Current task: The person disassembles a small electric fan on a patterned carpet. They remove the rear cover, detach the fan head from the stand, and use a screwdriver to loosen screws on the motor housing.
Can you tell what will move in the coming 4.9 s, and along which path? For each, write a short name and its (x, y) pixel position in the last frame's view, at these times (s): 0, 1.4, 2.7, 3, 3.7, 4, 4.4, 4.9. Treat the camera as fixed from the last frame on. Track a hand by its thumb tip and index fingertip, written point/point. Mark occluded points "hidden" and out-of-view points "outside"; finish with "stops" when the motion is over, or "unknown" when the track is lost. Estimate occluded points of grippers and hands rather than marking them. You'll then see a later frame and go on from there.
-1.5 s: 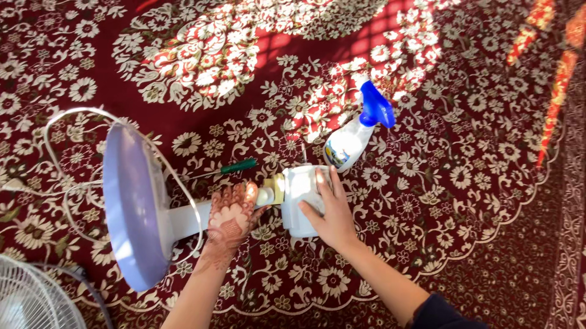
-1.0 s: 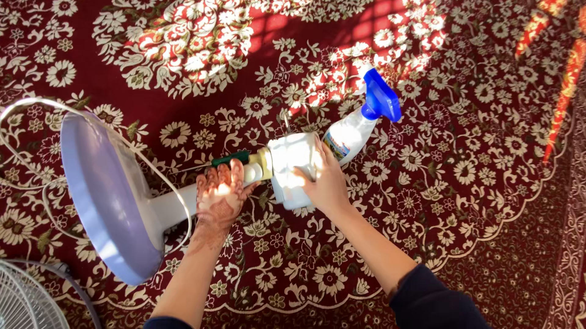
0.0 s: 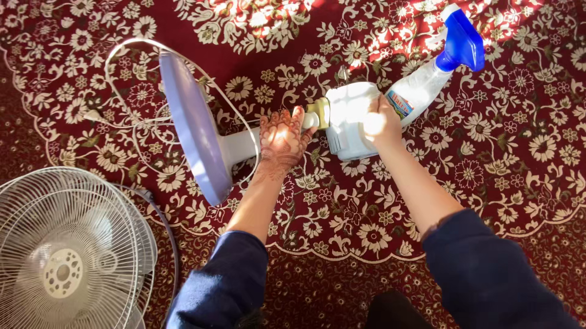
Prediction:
white fan body with lavender base: (249, 143) (244, 138) (246, 137) (244, 139) (248, 135) (261, 122) (261, 122) (245, 131)
grey cleaning cloth: (371, 128) (340, 96) (349, 107) (352, 130) (366, 140) (370, 129) stops
left hand: (316, 126)/(297, 109) (309, 124)/(294, 109) (309, 122)/(294, 111) (308, 123)/(294, 113) (309, 128)/(298, 91) (374, 147)/(363, 105) (356, 137)/(371, 129) (295, 127)/(278, 95)
right hand: (368, 99)/(375, 92) (332, 89)/(339, 49) (333, 118)/(339, 86) (355, 161)/(349, 138) (369, 145)/(373, 127) (385, 141)/(379, 112) (371, 149)/(375, 114) (358, 149)/(365, 127)

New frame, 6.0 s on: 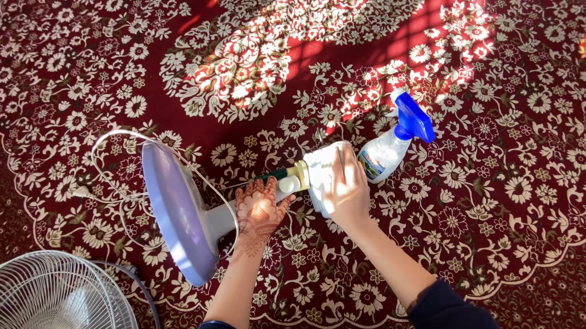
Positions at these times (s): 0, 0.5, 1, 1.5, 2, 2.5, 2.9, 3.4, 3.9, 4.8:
grey cleaning cloth: (328, 178) (365, 197) (371, 194) (338, 199) (333, 190) (306, 167) (304, 180) (299, 177) (276, 181) (279, 187)
left hand: (294, 199)/(271, 180) (282, 204)/(267, 188) (289, 199)/(272, 195) (291, 198)/(275, 187) (289, 199)/(277, 189) (289, 196)/(275, 186) (286, 193)/(282, 190) (283, 203)/(268, 189) (277, 204)/(266, 197) (184, 210)/(197, 211)
right hand: (323, 176)/(338, 150) (367, 209)/(367, 187) (372, 203)/(371, 188) (344, 229)/(333, 200) (324, 212)/(334, 191) (312, 183)/(308, 162) (301, 189)/(302, 177) (300, 191)/(298, 176) (289, 192)/(276, 182) (287, 195)/(282, 190)

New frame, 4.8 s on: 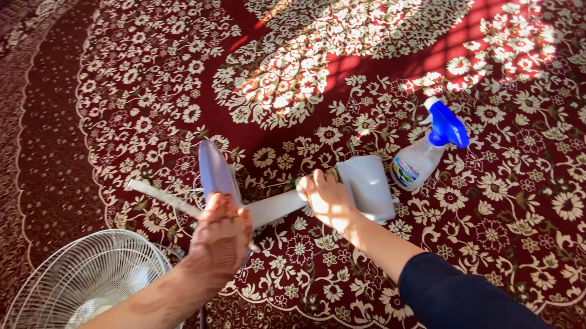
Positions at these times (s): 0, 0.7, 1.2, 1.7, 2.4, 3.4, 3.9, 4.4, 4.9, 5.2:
white fan body with lavender base: (270, 208) (291, 197) (275, 201) (275, 205) (274, 205) (279, 198) (275, 190) (276, 188) (272, 193) (268, 192)
grey cleaning cloth: (308, 186) (269, 199) (296, 189) (291, 193) (266, 195) (305, 187) (285, 183) (361, 180) (387, 188) (353, 188)
left hand: (222, 206)/(232, 208) (248, 195)/(232, 186) (239, 198)/(225, 190) (228, 200)/(225, 189) (225, 202)/(219, 191) (212, 186)/(219, 174) (221, 161)/(218, 161) (218, 161)/(218, 162) (211, 172)/(209, 170) (206, 172)/(203, 172)
right hand: (316, 194)/(310, 189) (279, 216)/(269, 203) (300, 199)/(295, 187) (300, 189)/(290, 176) (270, 200)/(270, 200) (296, 225)/(290, 194) (282, 184)/(277, 177) (354, 208)/(348, 185) (383, 200)/(384, 176) (357, 197)/(351, 180)

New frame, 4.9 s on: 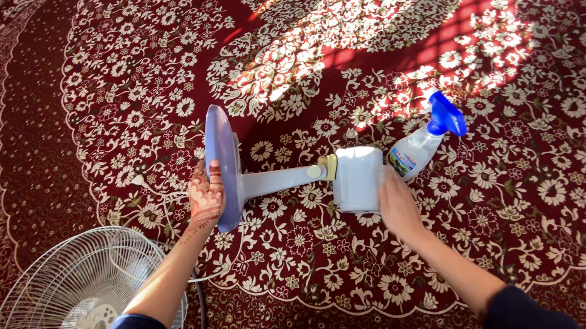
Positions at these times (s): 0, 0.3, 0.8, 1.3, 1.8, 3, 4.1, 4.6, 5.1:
white fan body with lavender base: (273, 181) (269, 180) (268, 177) (269, 178) (269, 179) (268, 177) (258, 187) stops
grey cleaning cloth: (384, 177) (352, 176) (363, 142) (382, 152) (361, 136) (358, 140) (387, 178) (387, 177) (396, 171)
left hand: (216, 158)/(211, 158) (210, 158)/(205, 160) (210, 158)/(198, 155) (310, 193)/(300, 161) (293, 195)/(298, 159) (292, 191)/(298, 158) (305, 191)/(288, 179) (305, 189)/(286, 181) (302, 184)/(287, 182)
right hand: (380, 188)/(380, 166) (355, 185)/(350, 169) (358, 164)/(352, 148) (360, 171)/(372, 150) (347, 155)/(346, 134) (349, 157)/(349, 136) (386, 185)/(380, 180) (388, 189)/(384, 187) (390, 186)/(393, 184)

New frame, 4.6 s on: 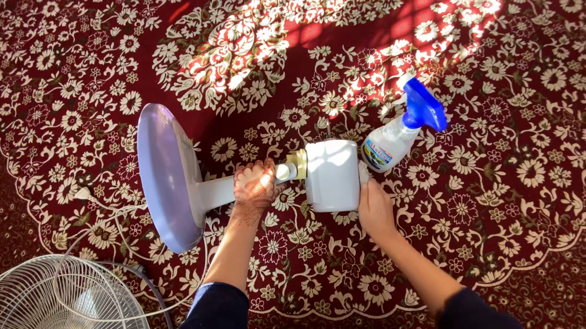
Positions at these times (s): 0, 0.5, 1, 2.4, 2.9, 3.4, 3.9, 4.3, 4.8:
grey cleaning cloth: (363, 174) (371, 169) (320, 143) (295, 180) (409, 208) stops
spray bottle with blue trigger head: (400, 133) (400, 133) (400, 133) (400, 133) (400, 133) (446, 134) (385, 211) (449, 216) (418, 222)
left hand: (280, 187)/(261, 179) (278, 181)/(261, 180) (285, 188)/(265, 181) (278, 175)/(272, 164) (283, 213)/(266, 168) (282, 215)/(264, 168) (282, 213)/(263, 167) stops
right hand: (366, 184)/(362, 182) (367, 184)/(371, 179) (323, 164)/(318, 154) (319, 194)/(302, 180) (408, 168)/(425, 137) (486, 91)/(471, 94) (412, 154)/(403, 158) (424, 187)/(427, 177) (383, 218)/(387, 213)

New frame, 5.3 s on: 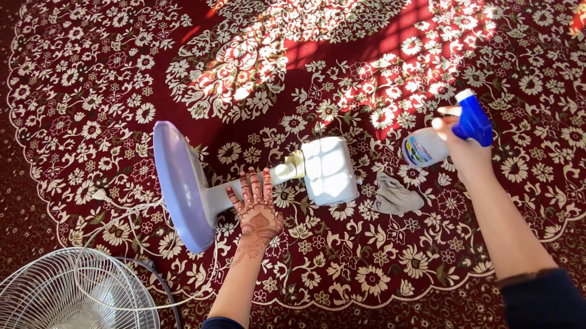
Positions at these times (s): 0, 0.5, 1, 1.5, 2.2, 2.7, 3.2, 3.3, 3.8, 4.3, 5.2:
white fan body with lavender base: (234, 192) (233, 194) (228, 198) (226, 207) (231, 204) (230, 205) (229, 211) (228, 212) (228, 212) (227, 210) (222, 211)
grey cleaning cloth: (396, 196) (385, 194) (337, 192) (338, 179) (333, 191) (308, 161) (355, 152) (354, 157) (345, 140) (347, 135) (321, 150)
left hand: (278, 215)/(263, 171) (270, 211)/(263, 174) (261, 193)/(254, 190) (267, 201)/(255, 199) (275, 203)/(262, 193) (273, 203)/(263, 183) (270, 210)/(256, 204) (271, 209)/(255, 204) (272, 208)/(256, 205) (270, 204)/(261, 203) (267, 205)/(259, 201)
right hand: (433, 126)/(440, 114) (381, 204)/(383, 190) (327, 200)/(332, 181) (328, 187)/(326, 164) (333, 213)/(316, 191) (320, 182)/(308, 160) (352, 161)/(348, 164) (354, 158)/(348, 165) (349, 156)/(345, 150) (347, 155)/(344, 148) (314, 167)/(313, 161)

